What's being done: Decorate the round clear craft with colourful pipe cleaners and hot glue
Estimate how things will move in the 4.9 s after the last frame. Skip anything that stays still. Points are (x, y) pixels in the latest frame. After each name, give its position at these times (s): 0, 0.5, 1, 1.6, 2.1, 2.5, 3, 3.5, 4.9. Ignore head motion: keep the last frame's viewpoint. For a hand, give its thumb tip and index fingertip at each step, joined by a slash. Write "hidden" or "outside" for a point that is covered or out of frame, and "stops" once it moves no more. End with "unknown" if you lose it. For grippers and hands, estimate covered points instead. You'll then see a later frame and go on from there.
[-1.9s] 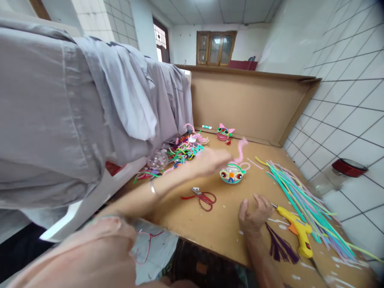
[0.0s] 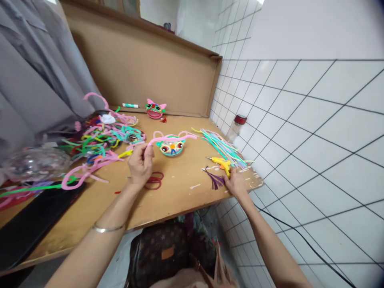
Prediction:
pink pipe cleaner: (170, 139) (177, 143) (183, 149) (183, 157) (178, 152) (183, 153) (186, 155) (178, 157) (174, 158)
yellow hot glue gun: (224, 165) (218, 155) stops
dark purple tassel: (215, 179) (215, 179) (217, 176) (222, 175) stops
left hand: (150, 148)/(153, 151) (160, 151)/(163, 152) (168, 156)/(169, 156) (174, 159)/(175, 157) (171, 157)/(174, 156) (168, 156)/(169, 158) (171, 156)/(171, 161) (165, 156)/(170, 157) (161, 146)/(166, 156)
right hand: (226, 174)/(229, 170) (224, 163)/(224, 159) (212, 173)/(213, 173) (185, 161)/(184, 150) (180, 151)/(177, 152) (187, 148)/(184, 149) (175, 158)/(170, 154) (173, 156)/(172, 162) (176, 160)/(174, 162)

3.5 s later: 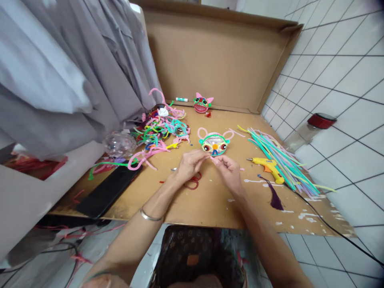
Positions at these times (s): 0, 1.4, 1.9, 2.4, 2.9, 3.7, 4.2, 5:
pink pipe cleaner: (220, 162) (216, 163) (209, 165) (208, 163) (203, 168) (217, 163) (218, 165) (221, 173)
left hand: (206, 158)/(211, 160) (204, 147)/(207, 158) (205, 148)/(206, 152) (201, 146)/(201, 149) (194, 142)/(194, 146) (209, 160)/(213, 161) (211, 162)/(214, 163) (208, 167)/(210, 171)
right hand: (214, 160)/(213, 165) (217, 165)/(215, 166) (210, 168)/(208, 168) (212, 168)/(209, 170) (207, 172)/(202, 172) (219, 165)/(216, 165) (214, 164)/(211, 167) (212, 168)/(207, 170)

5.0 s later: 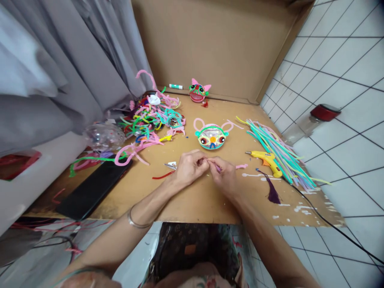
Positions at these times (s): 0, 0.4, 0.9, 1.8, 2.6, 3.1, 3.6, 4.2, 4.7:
pink pipe cleaner: (218, 167) (214, 156) (214, 155) (216, 154) (215, 143) (213, 143) (213, 145) (215, 146) (209, 128)
left hand: (205, 162)/(207, 166) (201, 148)/(201, 153) (202, 150)/(200, 158) (207, 152)/(205, 155) (199, 140)/(193, 148) (208, 151)/(204, 155) (197, 140)/(194, 147) (194, 143)/(194, 145) (183, 130)/(185, 137)
right hand: (209, 163)/(204, 164) (214, 158)/(210, 158) (220, 156)/(219, 160) (220, 155)/(219, 157) (227, 151)/(225, 155) (219, 154)/(215, 155) (225, 152)/(222, 155) (234, 148)/(233, 151) (235, 148)/(233, 150)

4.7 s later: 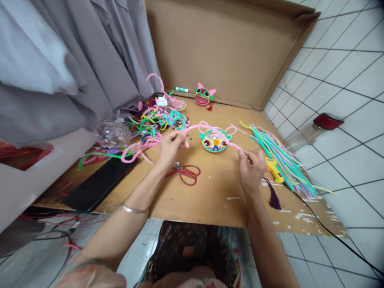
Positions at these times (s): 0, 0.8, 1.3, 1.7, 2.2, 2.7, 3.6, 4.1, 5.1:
pink pipe cleaner: (214, 130) (224, 151) (219, 151) (225, 147) (228, 148) (237, 152) (235, 151) (237, 153) (229, 158)
left hand: (189, 132)/(190, 138) (214, 156)/(213, 160) (217, 158)/(216, 160) (216, 158)/(212, 169) (215, 161)/(210, 169) unknown
right hand: (239, 152)/(236, 153) (210, 167)/(209, 169) (211, 167)/(212, 170) (217, 161)/(219, 166) (219, 158)/(218, 157) (222, 156)/(220, 158) (221, 157)/(218, 159) (223, 157)/(220, 158) (250, 147)/(248, 156)

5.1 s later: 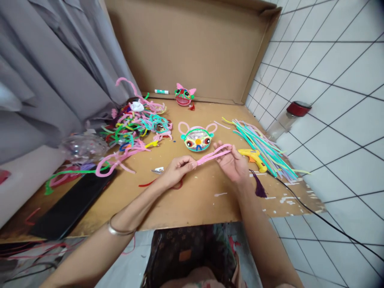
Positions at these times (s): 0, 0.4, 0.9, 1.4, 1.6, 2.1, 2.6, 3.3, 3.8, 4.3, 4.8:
pink pipe cleaner: (212, 156) (209, 163) (209, 165) (197, 164) (194, 162) (194, 159) (194, 159) (184, 155) (184, 156) (184, 154) (181, 158)
right hand: (231, 142)/(230, 151) (226, 148)/(230, 155) (223, 148)/(227, 154) (197, 163)/(194, 161) (197, 164)/(192, 167) (200, 166)/(198, 171) (199, 163)/(196, 164) (194, 166)/(192, 164) (194, 167)/(192, 165) (196, 166)/(196, 171) (190, 171)/(200, 180)

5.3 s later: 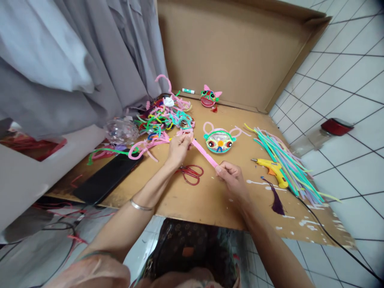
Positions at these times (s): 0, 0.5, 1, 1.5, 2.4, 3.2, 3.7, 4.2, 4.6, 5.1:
pink pipe cleaner: (205, 154) (209, 152) (214, 153) (217, 156) (215, 164) (213, 165) (215, 165) (216, 167) (218, 167) (219, 167)
left hand: (193, 133)/(190, 147) (198, 136)/(196, 146) (202, 144)/(199, 148) (206, 152)/(201, 151) (199, 159)/(195, 162) (197, 162)/(202, 162) (201, 167)/(206, 167) (205, 170)/(205, 169) stops
right hand: (217, 168)/(219, 177) (224, 162)/(225, 172) (230, 157)/(228, 166) (233, 158)/(234, 157) (233, 168)/(229, 167) (228, 167)/(222, 169) (224, 176)/(217, 166) (223, 175)/(219, 169) (225, 175)/(221, 171) (233, 177)/(230, 171)

